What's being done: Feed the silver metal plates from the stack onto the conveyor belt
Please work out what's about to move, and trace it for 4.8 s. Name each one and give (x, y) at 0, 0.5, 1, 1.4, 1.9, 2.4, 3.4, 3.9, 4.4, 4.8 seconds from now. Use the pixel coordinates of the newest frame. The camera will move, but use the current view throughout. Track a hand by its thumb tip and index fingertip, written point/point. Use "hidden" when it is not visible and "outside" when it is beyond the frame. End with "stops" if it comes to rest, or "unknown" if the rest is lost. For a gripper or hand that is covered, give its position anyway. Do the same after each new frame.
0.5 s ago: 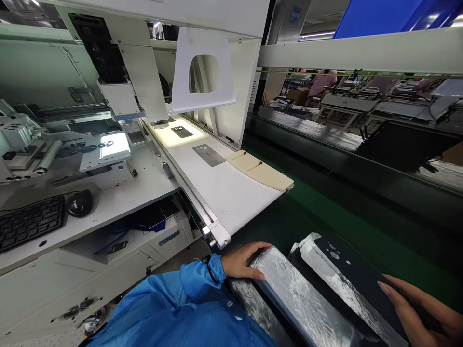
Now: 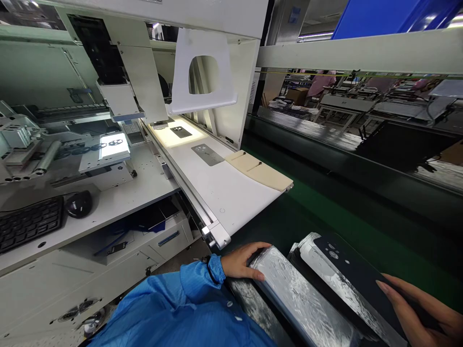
silver metal plate with camera holes: hidden hidden (233, 186) (228, 184) (232, 178) (233, 177) (229, 174) (226, 168) stops

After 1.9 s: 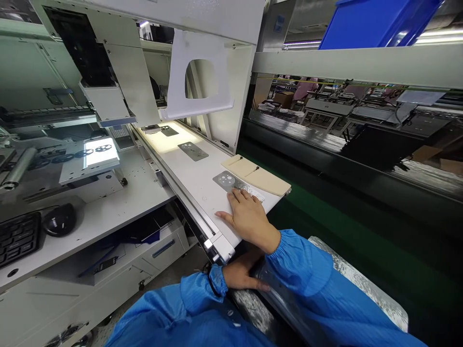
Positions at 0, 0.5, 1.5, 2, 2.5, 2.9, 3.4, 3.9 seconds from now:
silver metal plate with camera holes: (236, 188) (236, 187) (232, 184) (231, 179) stops
silver metal plate with camera holes: (360, 280) (360, 280) (360, 280) (360, 280) (347, 277) (336, 270) (339, 270) (340, 273)
right hand: (215, 212)/(228, 194) (215, 210)/(229, 192) (212, 210)/(228, 191) (259, 236)/(260, 217) (349, 277)/(347, 279) (328, 280)/(337, 275) (335, 279)/(338, 270) (336, 289)/(336, 265)

